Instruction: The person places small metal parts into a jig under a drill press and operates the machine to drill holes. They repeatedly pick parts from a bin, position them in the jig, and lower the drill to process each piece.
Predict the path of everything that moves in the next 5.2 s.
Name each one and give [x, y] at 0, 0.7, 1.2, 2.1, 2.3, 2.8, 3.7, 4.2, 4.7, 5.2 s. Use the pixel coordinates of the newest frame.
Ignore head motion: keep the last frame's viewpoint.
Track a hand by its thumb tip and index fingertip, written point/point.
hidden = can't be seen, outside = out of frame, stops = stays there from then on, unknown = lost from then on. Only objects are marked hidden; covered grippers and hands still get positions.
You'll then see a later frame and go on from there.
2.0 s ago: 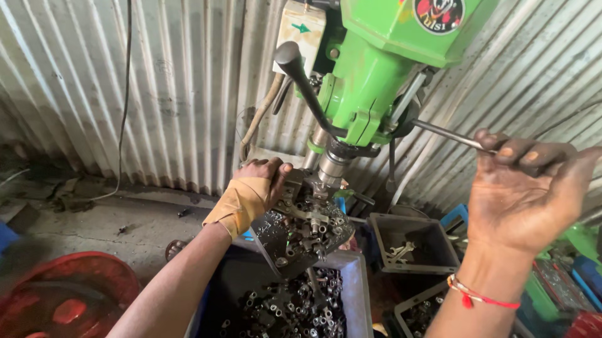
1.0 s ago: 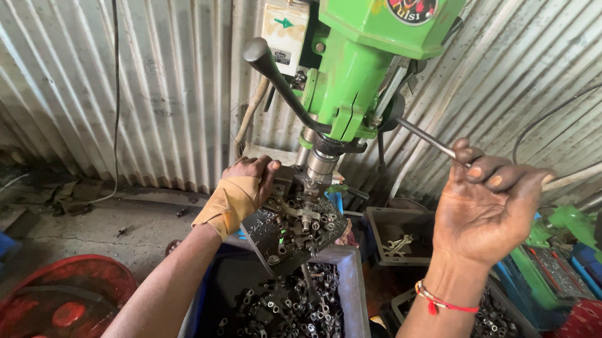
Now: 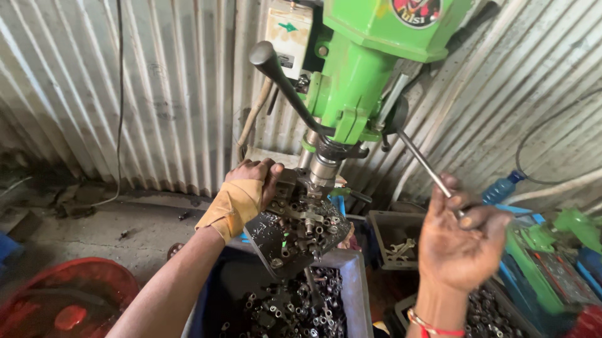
drill press feed handle: [428, 169] [497, 75] [497, 75] [497, 75] [497, 75] [497, 75] [472, 122] [466, 133] [461, 140] [458, 144]
jig toggle clamp lever: [277, 204] [272, 196] [265, 208] [266, 207] [264, 206] [277, 200] [277, 200] [276, 205] stops
small metal part: [313, 200] [319, 190] [357, 257] hidden hidden hidden hidden hidden hidden hidden
left hand: [280, 168]/[273, 169] [267, 204]/[255, 206] [259, 216]/[245, 222] [258, 218]/[247, 224] [256, 216]/[246, 222] [283, 161]/[274, 162] [280, 162]/[273, 163] stops
right hand: [515, 213]/[468, 221] [333, 191]/[336, 187] [344, 260]/[357, 252] [327, 203]/[323, 202] [321, 197]/[317, 195] [588, 129]/[548, 141] outside/[551, 191] [597, 177]/[542, 213] outside/[531, 227] [598, 188]/[526, 227]

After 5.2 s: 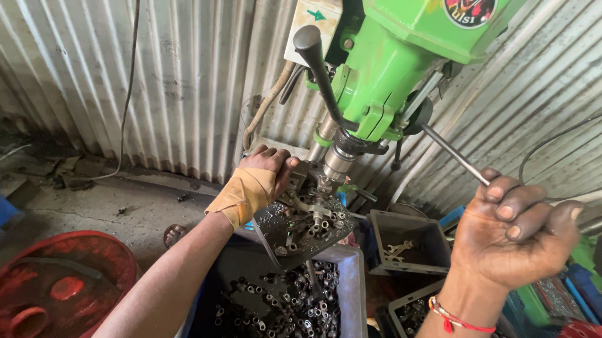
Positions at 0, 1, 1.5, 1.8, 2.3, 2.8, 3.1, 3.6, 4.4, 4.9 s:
drill press feed handle: [463, 161] [497, 110] [497, 110] [497, 110] [497, 110] [497, 110] [497, 110] [497, 110] [471, 144] [467, 151]
jig toggle clamp lever: [287, 197] [272, 206] [271, 204] [273, 206] [273, 205] [273, 205] [265, 204] [284, 195] stops
small metal part: [323, 195] [328, 194] [387, 248] hidden hidden hidden hidden hidden hidden hidden
small metal part: hidden hidden hidden hidden [337, 227] [323, 195] [327, 189] [324, 194] stops
left hand: [294, 160]/[286, 160] [268, 219]/[255, 221] [265, 222]/[255, 222] [267, 222]/[256, 225] [267, 222]/[255, 225] [268, 221]/[256, 225] [256, 209]/[244, 211] [288, 166]/[281, 156] stops
right hand: [577, 216]/[512, 243] [329, 198]/[332, 195] [407, 260]/[392, 235] [377, 264]/[385, 251] [335, 230]/[332, 223] [326, 197]/[327, 199] [329, 195]/[336, 195] outside/[566, 139] outside/[546, 207] [601, 195]/[534, 220]

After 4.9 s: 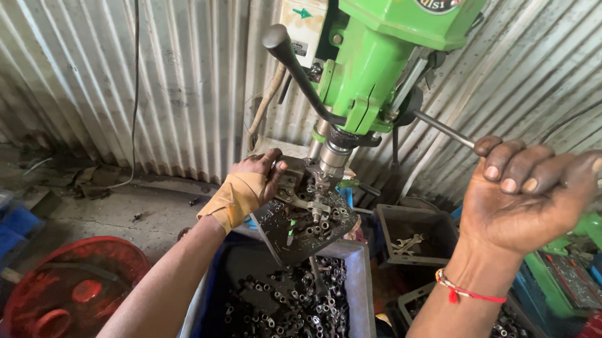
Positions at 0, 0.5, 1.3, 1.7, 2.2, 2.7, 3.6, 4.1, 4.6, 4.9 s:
drill press feed handle: [456, 136] [453, 140] [450, 140] [449, 145] [484, 90] stops
small metal part: [321, 190] [321, 190] [321, 190] [321, 190] [321, 190] [360, 224] hidden hidden hidden hidden
small metal part: hidden hidden hidden hidden hidden hidden [347, 206] [315, 188] [322, 186] [325, 186]
left hand: [284, 164]/[279, 153] [284, 164]/[279, 153] [284, 163]/[279, 152] [284, 166]/[278, 155] [263, 191]/[257, 202] [270, 211]/[259, 219] [272, 209]/[260, 218] [271, 209]/[262, 218] [264, 201]/[253, 209] [289, 162]/[282, 154]
right hand: [594, 172]/[527, 202] [584, 183]/[516, 206] [586, 189]/[506, 216] [571, 192]/[501, 218] [393, 201]/[381, 199] [376, 235]/[376, 223] [352, 204]/[346, 195] [326, 192]/[324, 190] [329, 191]/[327, 188] [435, 185]/[435, 182]

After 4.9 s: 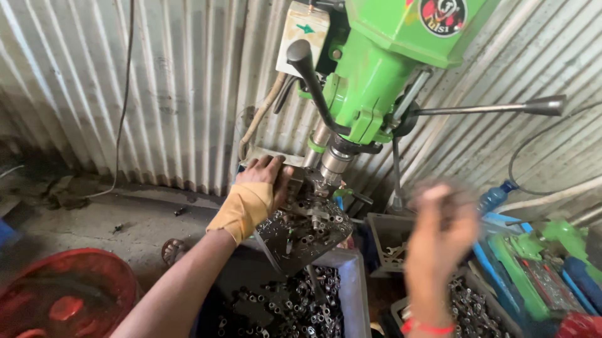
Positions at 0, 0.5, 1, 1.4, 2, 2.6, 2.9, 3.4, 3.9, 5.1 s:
drill press feed handle: [478, 109] [463, 134] [460, 142] [457, 146] [452, 150] [446, 153] [444, 158] [483, 106] stops
small metal part: [320, 197] [320, 197] [320, 197] [320, 197] [320, 197] [320, 197] [320, 197] [320, 197] [333, 221] hidden
left hand: [288, 172]/[279, 165] [289, 167]/[280, 168] [291, 168]/[279, 170] [289, 166]/[280, 167] [290, 166]/[280, 165] [289, 166]/[280, 165] [289, 167]/[280, 165] [276, 188]/[264, 198] [269, 214]/[258, 225] [274, 209]/[262, 220]
right hand: [434, 196]/[433, 193] [599, 137]/[544, 175] [590, 164]/[530, 199] [582, 181]/[524, 213] [570, 190]/[514, 218] [553, 198]/[500, 223] [538, 206]/[492, 230] [356, 232]/[356, 225] [341, 226]/[341, 219] [318, 199]/[329, 199]

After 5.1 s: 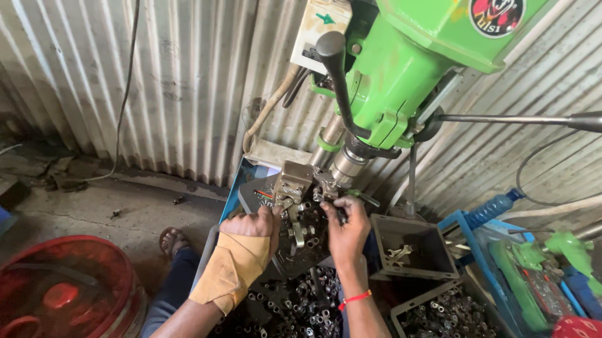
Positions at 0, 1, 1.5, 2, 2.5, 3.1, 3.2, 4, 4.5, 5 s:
drill press feed handle: [513, 119] hidden hidden [476, 148] [471, 156] [472, 158] [472, 158] [512, 115] stops
jig toggle clamp lever: [280, 207] hidden hidden hidden [295, 190] [301, 192] [301, 191] [289, 203] [286, 203] [281, 205]
small metal part: [325, 198] hidden hidden hidden [334, 192] [334, 192] [334, 192] [336, 192] hidden hidden
left hand: [279, 212]/[265, 223] [297, 181]/[300, 163] [248, 182]/[258, 162] [307, 172]/[293, 158] [319, 194]/[296, 153] [319, 175]/[298, 153] [318, 172]/[298, 155] [283, 219]/[269, 225] [281, 220]/[268, 226] [278, 220]/[265, 223]

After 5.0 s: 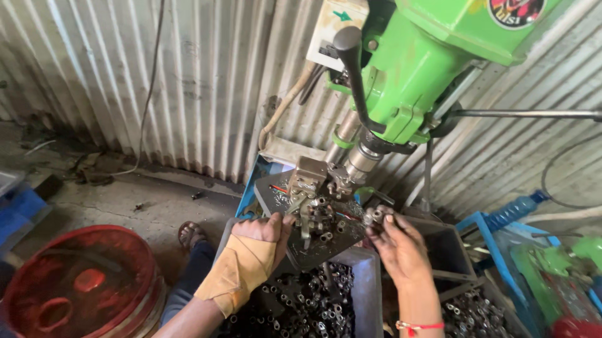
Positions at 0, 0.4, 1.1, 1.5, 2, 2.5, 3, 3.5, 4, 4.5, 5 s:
drill press feed handle: [527, 114] [527, 114] [527, 114] [518, 141] [508, 151] [502, 157] [500, 162] [497, 163] [496, 165] [536, 114] [536, 114]
jig toggle clamp lever: [293, 208] [294, 208] [310, 198] [308, 197] [308, 198] [311, 198] [311, 196] [313, 197] [313, 197] [311, 198] [300, 201]
small metal part: [376, 217] [337, 200] [343, 196] stops
left hand: [289, 223]/[277, 226] [289, 224]/[277, 227] [318, 168]/[304, 162] [320, 168]/[301, 162] [324, 171]/[304, 163] [328, 171]/[309, 160] [327, 172]/[308, 160] [329, 172]/[310, 159] [329, 172]/[310, 159] [308, 182]/[289, 186] [291, 207]/[278, 218]
right hand: [384, 217]/[378, 209] [346, 206]/[346, 198] [580, 150]/[571, 158] [598, 151]/[579, 164] outside/[571, 201] outside/[572, 222] outside/[574, 236] outside/[566, 240] outside/[561, 240] [455, 231]/[447, 226] [349, 205]/[351, 200]

